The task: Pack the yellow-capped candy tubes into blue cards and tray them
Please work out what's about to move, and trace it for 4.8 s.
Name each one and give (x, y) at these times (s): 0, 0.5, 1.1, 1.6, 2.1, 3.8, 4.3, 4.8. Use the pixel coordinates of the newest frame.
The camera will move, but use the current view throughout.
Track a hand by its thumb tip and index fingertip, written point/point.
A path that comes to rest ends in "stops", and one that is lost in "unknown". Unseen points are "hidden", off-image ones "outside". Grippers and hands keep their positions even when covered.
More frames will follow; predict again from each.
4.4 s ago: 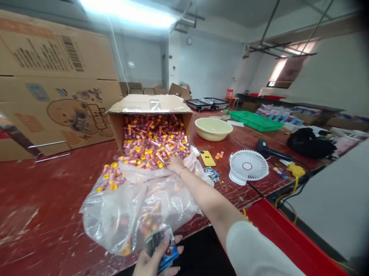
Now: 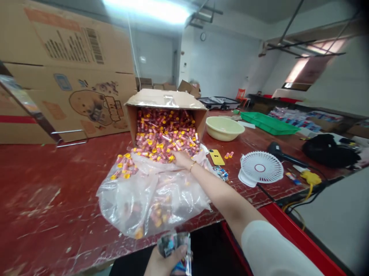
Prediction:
stack of blue cards: (174, 249) (175, 232) (179, 232) (180, 232) (182, 231) hidden hidden hidden
yellow-capped candy tube: hidden (196, 208) (197, 212) (193, 213) (200, 224) outside hidden hidden
blue packaging card: hidden hidden hidden (193, 240) (198, 237) outside hidden hidden
left hand: (186, 242)/(184, 240) (194, 231)/(191, 230) (199, 235)/(194, 233) (197, 228)/(195, 225) (200, 228)/(201, 226) unknown
right hand: (174, 158)/(171, 154) (197, 209)/(200, 198) (194, 208)/(198, 200) (193, 212)/(196, 206) (195, 250)/(198, 221) outside (263, 242)/(264, 228) (167, 153)/(169, 153)

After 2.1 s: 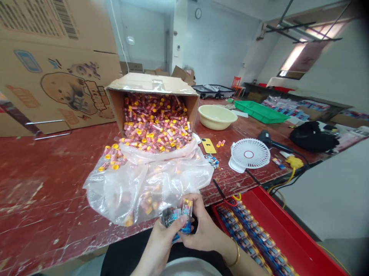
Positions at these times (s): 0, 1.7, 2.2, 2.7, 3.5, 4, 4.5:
stack of blue cards: (168, 217) hidden hidden hidden (172, 221) (172, 220) (178, 219)
yellow-capped candy tube: (187, 209) outside hidden hidden hidden hidden hidden
yellow-capped candy tube: hidden hidden hidden hidden (194, 192) (188, 199) (196, 210)
blue packaging card: (184, 222) outside hidden hidden hidden hidden hidden
blue packaging card: hidden hidden hidden hidden hidden (185, 225) (194, 220)
right hand: (182, 233)/(185, 207) outside (246, 220)/(248, 209) (157, 142)/(159, 143) (199, 190)/(196, 186) (191, 191)/(193, 191) (187, 232)/(194, 206)

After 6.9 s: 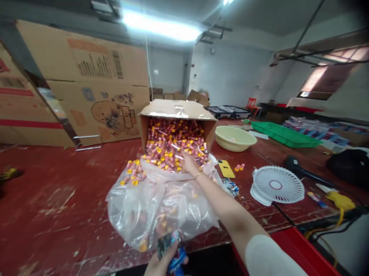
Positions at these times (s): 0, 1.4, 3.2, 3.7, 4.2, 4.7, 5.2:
stack of blue cards: (170, 249) (176, 248) hidden hidden hidden (186, 258) (190, 255)
yellow-capped candy tube: hidden (190, 233) outside hidden hidden hidden hidden
yellow-capped candy tube: hidden hidden hidden hidden hidden (199, 171) (212, 217)
blue packaging card: hidden (188, 263) outside hidden hidden hidden hidden
left hand: (178, 235)/(182, 241) (195, 247)/(194, 245) unknown
right hand: (177, 157)/(176, 155) (190, 236)/(193, 224) outside outside (185, 154)/(186, 152) (198, 173)/(199, 168) (215, 217)/(220, 209)

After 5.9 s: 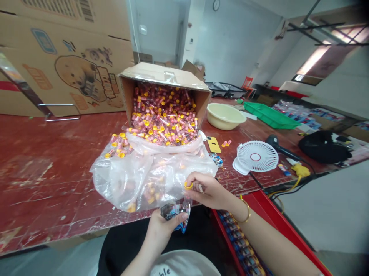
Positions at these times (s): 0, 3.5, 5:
stack of blue cards: (173, 212) hidden (171, 203)
yellow-capped candy tube: hidden (171, 139) (188, 197)
right hand: (187, 194)/(189, 190) (169, 131)/(169, 132) (190, 192)/(191, 190)

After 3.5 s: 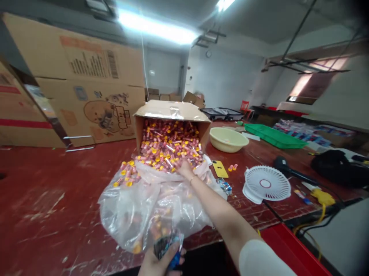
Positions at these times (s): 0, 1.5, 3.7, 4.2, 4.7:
yellow-capped candy tube: (178, 166) (199, 233) outside hidden hidden
blue packaging card: hidden (195, 254) outside hidden hidden
right hand: (176, 158)/(177, 158) (202, 227)/(202, 224) outside (197, 171)/(194, 166) (178, 155)/(180, 154)

